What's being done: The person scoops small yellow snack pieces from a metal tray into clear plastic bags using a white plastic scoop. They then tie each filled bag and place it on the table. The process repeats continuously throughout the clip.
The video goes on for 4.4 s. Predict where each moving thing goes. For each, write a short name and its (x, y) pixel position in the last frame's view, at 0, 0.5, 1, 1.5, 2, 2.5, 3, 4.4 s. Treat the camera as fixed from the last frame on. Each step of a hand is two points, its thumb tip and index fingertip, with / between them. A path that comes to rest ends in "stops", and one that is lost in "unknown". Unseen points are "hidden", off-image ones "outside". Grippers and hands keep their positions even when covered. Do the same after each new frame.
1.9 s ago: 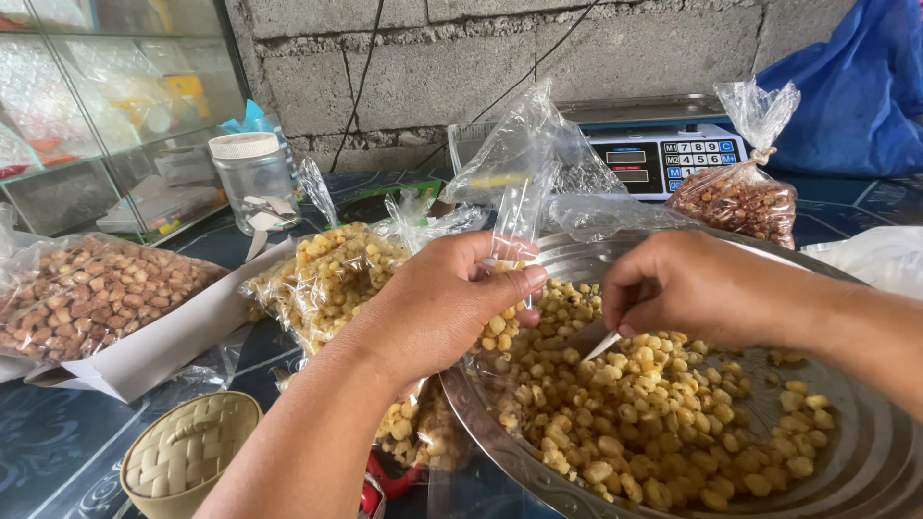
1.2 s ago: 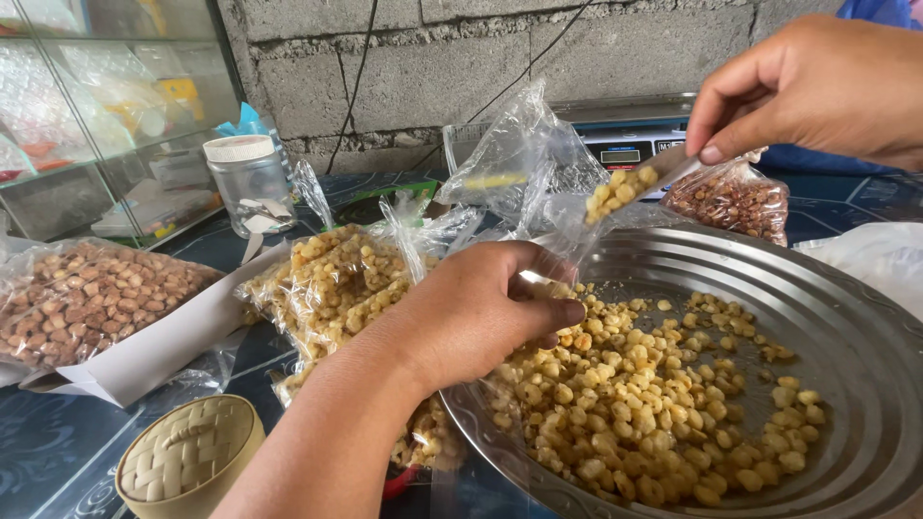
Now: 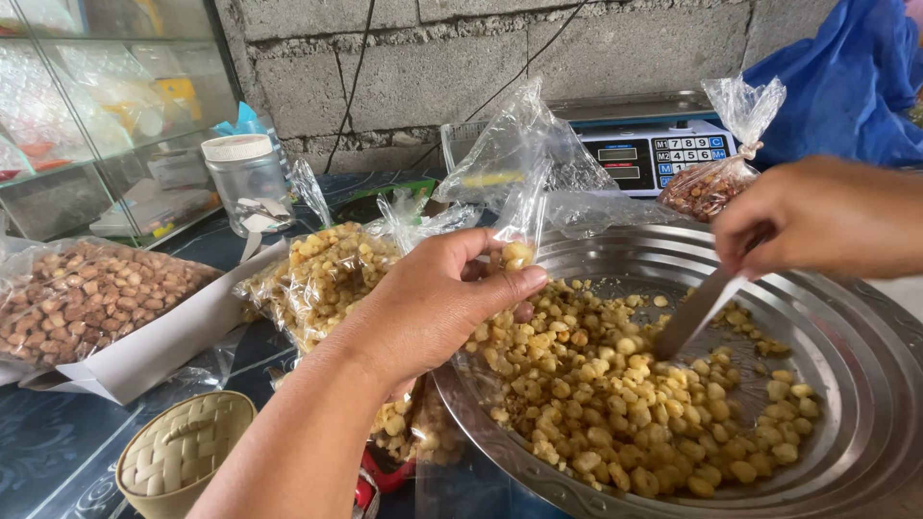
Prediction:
narrow clear snack bag: (512, 267) (511, 278) (541, 274) (554, 273) (554, 269) (546, 275) (559, 276) (603, 340)
flat white scoop: (695, 313) (632, 322) (663, 170) (601, 183) (617, 154) (657, 122) (692, 302) (692, 302)
left hand: (548, 273)/(520, 257) (544, 285)/(534, 277) (575, 298)/(548, 278) (594, 297)/(561, 262) (596, 270)/(573, 254) (582, 251)/(554, 235) (605, 217)/(585, 214) (651, 254)/(689, 271)
right hand: (739, 278)/(740, 273) (657, 314)/(657, 310) (721, 154)/(708, 144) (661, 130)/(649, 120) (683, 113)/(669, 109) (724, 131)/(713, 118) (660, 161)/(624, 197) (753, 44)/(748, 61)

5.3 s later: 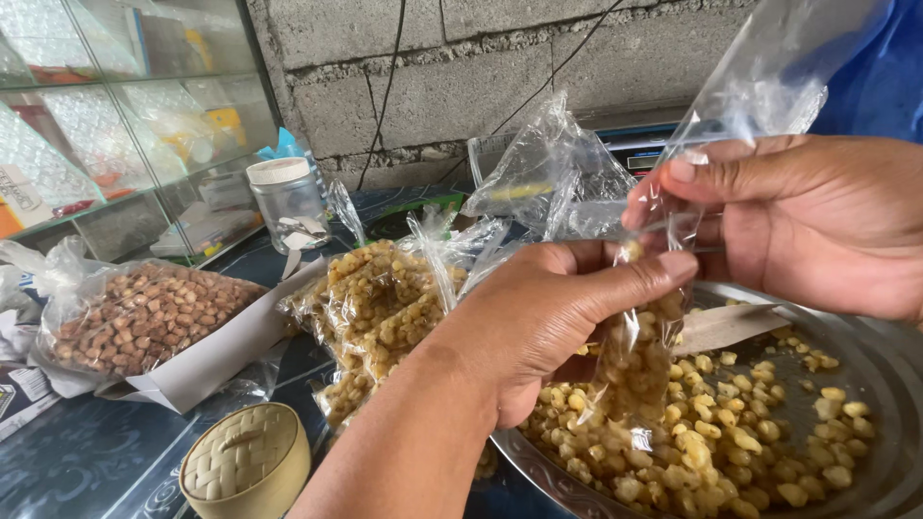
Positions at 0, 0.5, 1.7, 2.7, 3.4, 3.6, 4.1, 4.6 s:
narrow clear snack bag: (637, 346) (659, 348) (662, 365) (670, 372) (544, 328) (553, 300) (560, 300) (566, 280)
left hand: (687, 262)/(661, 283) (701, 284)/(688, 287) (674, 243)/(694, 278) (666, 240)/(710, 287) (522, 231)/(537, 250) (507, 226)/(522, 224) (497, 242)/(505, 238) (500, 235)/(511, 230)
right hand: (678, 163)/(646, 204) (664, 162)/(629, 217) (714, 151)/(689, 167) (738, 170)/(761, 152) (773, 114)/(746, 149) (672, 179)/(669, 198) (556, 362)/(569, 248) (565, 337)/(593, 253)

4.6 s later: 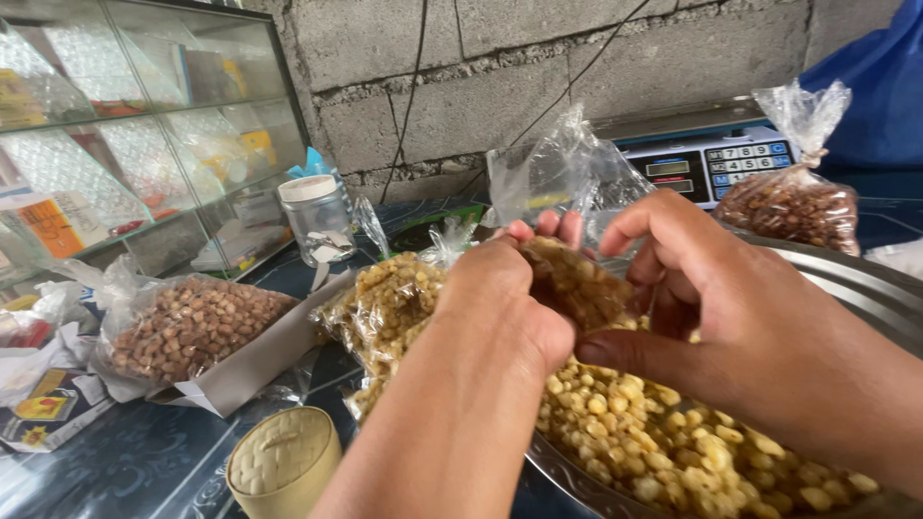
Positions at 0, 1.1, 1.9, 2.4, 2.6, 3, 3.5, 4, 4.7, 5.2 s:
narrow clear snack bag: (580, 284) (523, 287) (501, 317) (450, 384) (432, 407) (433, 411) (439, 411) (445, 412) (473, 409) (479, 376)
flat white scoop: hidden (728, 342) (770, 272) (682, 323) (719, 278) (796, 125) (785, 132) (795, 134) (713, 152) (752, 99)
left hand: (515, 241)/(525, 236) (481, 213)/(493, 215) (474, 221)/(511, 242) (513, 283)/(547, 319) (506, 319)/(532, 361) (515, 321)/(531, 371) (521, 330)/(541, 368) (530, 332)/(550, 371) (576, 343)/(585, 365) (537, 284)/(555, 301)
right hand: (577, 340)/(604, 258) (751, 322)/(761, 315) (798, 244)/(779, 248) (692, 309)/(691, 317) (752, 261)/(740, 263) (846, 114)/(816, 117) (833, 118)/(805, 120) (838, 124)/(806, 126) (769, 93)/(736, 105) (805, 114)/(776, 112)

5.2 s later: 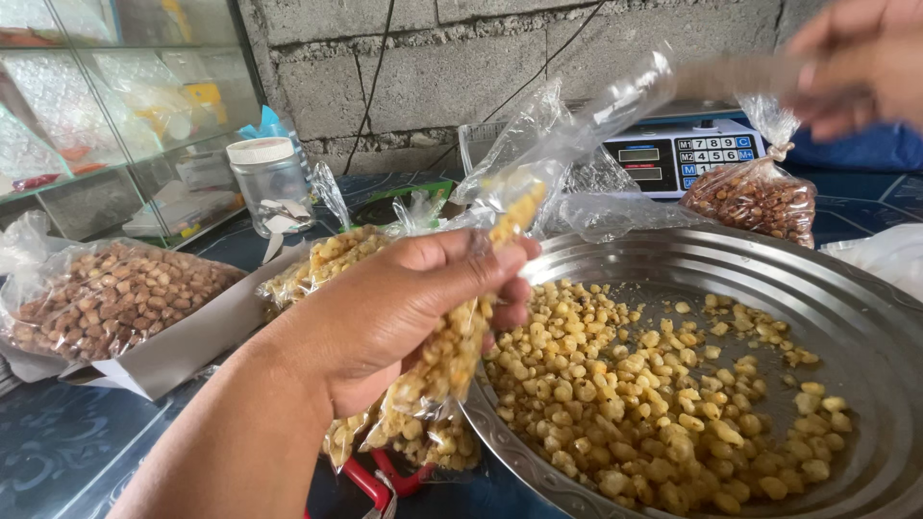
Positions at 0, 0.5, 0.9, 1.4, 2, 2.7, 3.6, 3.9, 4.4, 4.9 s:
narrow clear snack bag: (444, 353) (536, 339) (597, 338) (636, 342) (553, 277) (550, 240) (560, 241) (544, 252) (547, 285) (527, 312)
flat white scoop: (736, 78) (701, 328) stops
left hand: (511, 257)/(527, 278) (563, 228)/(593, 228) (539, 208)/(621, 243) (602, 229)/(668, 245) (498, 217)/(507, 214) (474, 195)/(494, 192) (478, 180)/(509, 183) (480, 205)/(504, 198) (539, 187)/(569, 195) (588, 221)/(598, 275)
right hand: (779, 103)/(750, 100) (660, 163)/(619, 192) (625, 125)/(607, 146) (611, 156)/(597, 181) (643, 143)/(643, 161) (595, 232)/(574, 276) (609, 229)/(576, 272) (563, 304)/(592, 244) (633, 216)/(611, 185) (661, 245)/(681, 278)

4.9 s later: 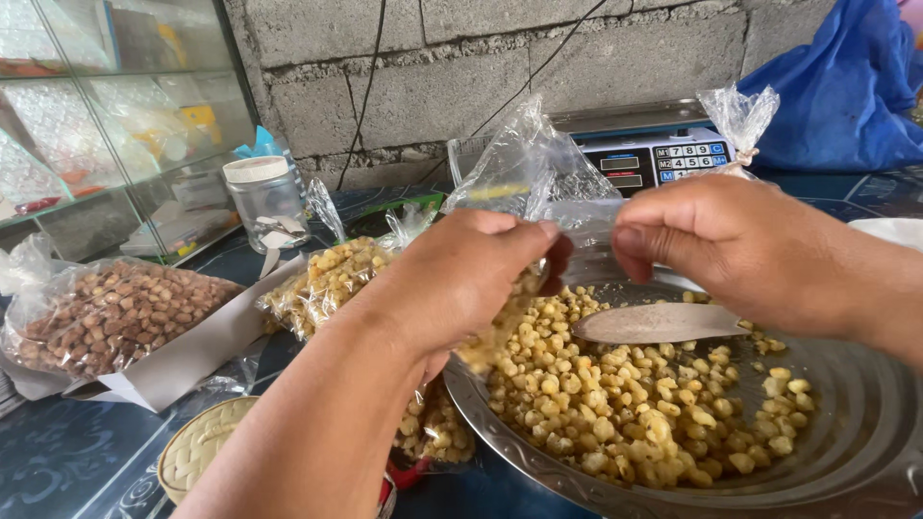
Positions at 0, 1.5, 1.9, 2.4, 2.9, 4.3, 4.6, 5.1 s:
narrow clear snack bag: (505, 314) (531, 320) (760, 115) (641, 272) (665, 274) (636, 265) (635, 256) (661, 254)
left hand: (556, 227)/(567, 277) (609, 278)/(592, 276) (616, 103)/(630, 97) (633, 173)/(630, 192) (631, 186)/(632, 217) (591, 182)/(613, 224) (593, 183)/(627, 208) (638, 202)/(644, 213)
right hand: (626, 249)/(647, 278) (700, 175)/(701, 212) (655, 208)/(622, 230) (664, 198)/(659, 190) (664, 195)/(659, 194) (636, 184)/(657, 130) (634, 193)/(620, 195) (655, 183)/(653, 208)

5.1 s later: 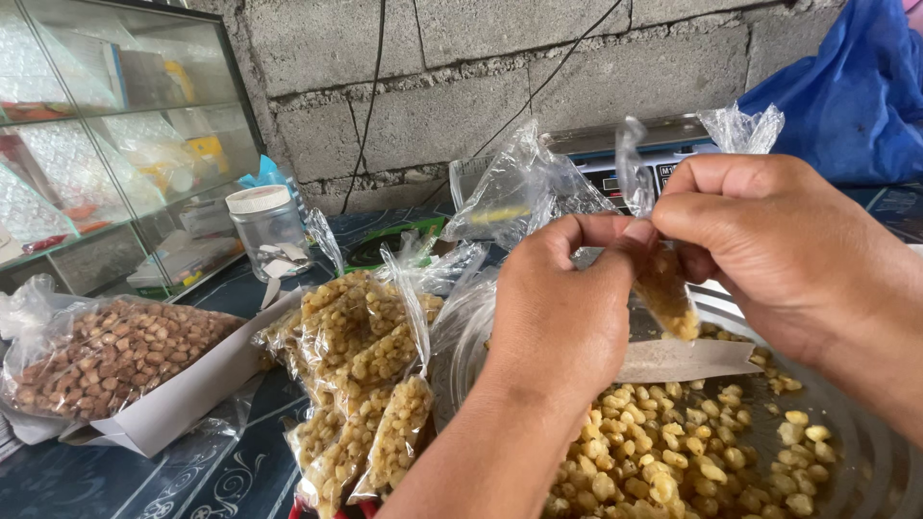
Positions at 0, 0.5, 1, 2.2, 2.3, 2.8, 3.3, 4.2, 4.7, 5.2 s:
narrow clear snack bag: (663, 288) (608, 303) (616, 314) (637, 343) (630, 355) (651, 393) (623, 372) (409, 260) (430, 283) (430, 283)
left hand: (635, 238)/(644, 247) (611, 235)/(621, 242) (594, 254)/(610, 250) (653, 263)/(687, 301) (662, 266)/(701, 303) (691, 311)/(718, 359) (629, 290)/(689, 344) (397, 249)/(416, 284) (395, 234)/(396, 208) (484, 286)/(482, 292)
right hand: (655, 213)/(654, 239) (642, 224)/(631, 235) (633, 241)/(629, 248) (696, 166)/(698, 161) (689, 177)/(702, 167) (703, 222)/(724, 203) (697, 186)/(691, 194) (740, 161)/(720, 172) (704, 195)/(696, 205) (695, 238)/(686, 252)

